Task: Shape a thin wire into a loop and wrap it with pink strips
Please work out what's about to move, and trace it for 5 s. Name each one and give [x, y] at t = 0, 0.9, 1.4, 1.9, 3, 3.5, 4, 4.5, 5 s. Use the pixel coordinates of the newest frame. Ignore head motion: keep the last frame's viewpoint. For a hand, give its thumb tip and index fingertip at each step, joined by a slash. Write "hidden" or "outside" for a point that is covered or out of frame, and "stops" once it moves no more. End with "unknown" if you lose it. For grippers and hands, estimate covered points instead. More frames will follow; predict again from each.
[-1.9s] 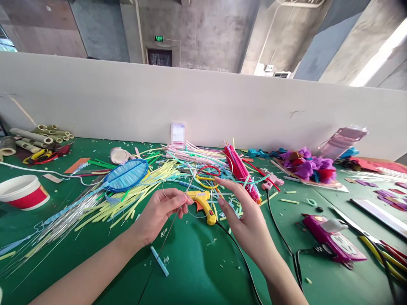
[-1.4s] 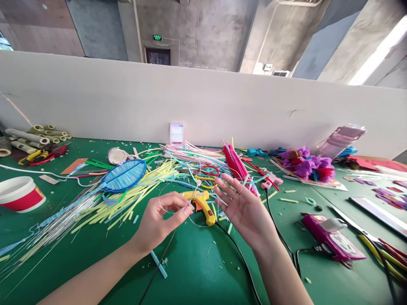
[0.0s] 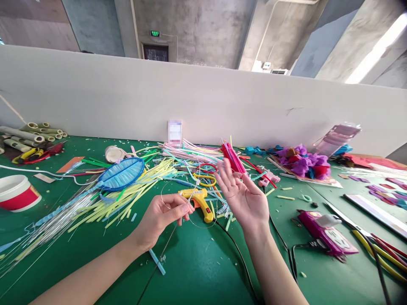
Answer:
thin wire frame with loops and stem: [191, 196] [184, 187] [186, 190] [194, 204] [187, 191] [193, 204] [198, 206] [185, 184] [173, 176]
left hand: [190, 206]/[192, 215] [183, 197]/[185, 205] [186, 201]/[187, 210] [194, 213]/[196, 224] [188, 200]/[189, 205] [195, 207]/[198, 210] [198, 211]/[201, 221] [185, 192]/[183, 194] [174, 182]/[175, 183]
right hand: [241, 173]/[247, 175] [213, 188]/[208, 204] [229, 177]/[237, 186] [209, 184]/[207, 190] [221, 183]/[219, 195] [199, 197]/[193, 195] [204, 193]/[200, 197] [198, 196]/[210, 206] [202, 206]/[209, 205]

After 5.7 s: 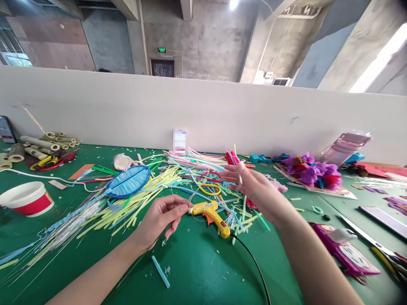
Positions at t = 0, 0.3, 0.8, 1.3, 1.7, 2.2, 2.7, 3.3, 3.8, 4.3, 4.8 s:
thin wire frame with loops and stem: [192, 199] [198, 206] [201, 209] [199, 211] [199, 211] [203, 221] [171, 248] [168, 258] [169, 258] [165, 255] [174, 232]
left hand: [188, 205]/[191, 208] [191, 207]/[196, 218] [195, 212]/[197, 223] [191, 201]/[199, 224] [192, 203]/[200, 224] [205, 223]/[205, 235] [168, 246]/[166, 242] [171, 264]/[179, 229] [171, 265]/[180, 231] [149, 240]/[151, 240] [147, 222]/[151, 224]
right hand: [236, 162]/[222, 168] [216, 173]/[211, 175] [217, 189]/[213, 195] [208, 199]/[212, 202] [209, 202]/[209, 201] [206, 191]/[199, 181] [182, 221]/[188, 225] [187, 237]/[190, 241] [187, 237]/[189, 243] [214, 228]/[210, 230] [213, 223]/[223, 222]

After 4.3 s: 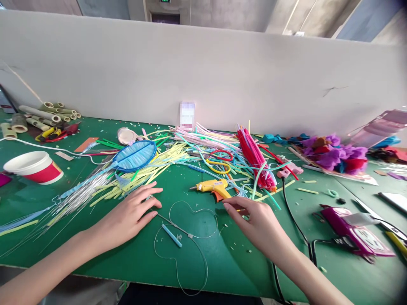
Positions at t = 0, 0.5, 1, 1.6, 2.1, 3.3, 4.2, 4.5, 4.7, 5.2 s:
thin wire frame with loops and stem: [175, 225] [184, 206] [177, 156] [195, 165] [196, 171] stops
yellow hot glue gun: [218, 189] [218, 190] [244, 164] [244, 151] [236, 157] [235, 158] [236, 158] [240, 156] [238, 157] [243, 155]
left hand: [158, 212]/[161, 211] [156, 195]/[160, 198] [167, 160]/[166, 164] [191, 177]/[188, 181] [193, 181]/[190, 185] stops
right hand: [226, 205]/[220, 206] [224, 200]/[233, 199] [242, 173]/[253, 168] [239, 160]/[256, 152] [237, 166]/[245, 157] [239, 166]/[244, 156] [240, 167]/[246, 156] [242, 164]/[250, 154] stops

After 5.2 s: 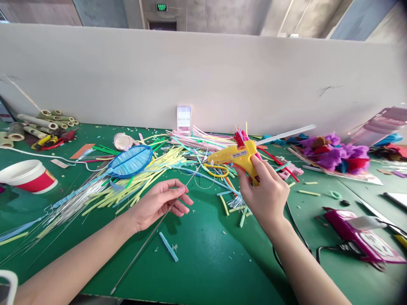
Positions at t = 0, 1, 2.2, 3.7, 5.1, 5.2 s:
right hand: [239, 167]/[247, 157] [234, 169]/[246, 166] stops

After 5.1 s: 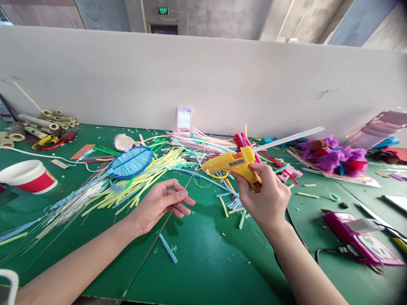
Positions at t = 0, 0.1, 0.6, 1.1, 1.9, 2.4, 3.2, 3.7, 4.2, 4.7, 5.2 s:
thin wire frame with loops and stem: [190, 179] [190, 179] [180, 163] [188, 170] [204, 198] [201, 225] [205, 224] [200, 202] [202, 189] [207, 188] [198, 159]
yellow hot glue gun: [235, 164] [235, 164] [266, 163] [247, 195] stops
left hand: [190, 192]/[182, 195] [190, 191]/[182, 195] [179, 177]/[172, 182] [174, 183]/[173, 185] [179, 194]/[184, 197] [176, 207]/[185, 209] [177, 206]/[185, 208] [172, 194]/[179, 194] [178, 192]/[179, 192] [197, 194]/[194, 195] [196, 172]/[194, 175]
right hand: [239, 174]/[246, 167] [237, 174]/[246, 168] [254, 171]/[268, 182] [248, 179]/[256, 192] [227, 169]/[227, 169] [194, 202]/[197, 208] [193, 202]/[201, 205] [262, 166]/[256, 166] [224, 187]/[217, 197] [228, 172]/[224, 181] [207, 185]/[204, 179]

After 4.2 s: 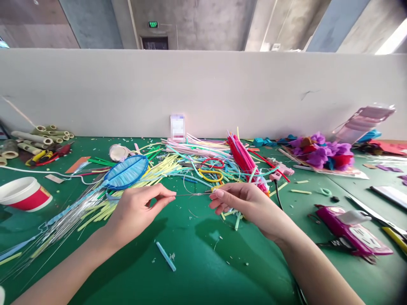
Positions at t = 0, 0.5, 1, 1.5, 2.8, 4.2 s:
thin wire frame with loops and stem: [194, 194] [198, 193] [188, 166] [191, 170] [183, 160] [200, 195]
left hand: [172, 199]/[173, 199] [189, 200]/[187, 201] [186, 179]/[186, 181] [189, 184]/[185, 175] [182, 182]/[178, 180] [188, 201]/[196, 197]
right hand: [214, 191]/[209, 201] [215, 176]/[214, 185] [197, 191]/[195, 184] [201, 185]/[199, 192] [226, 181]/[230, 171] [202, 199]/[206, 195]

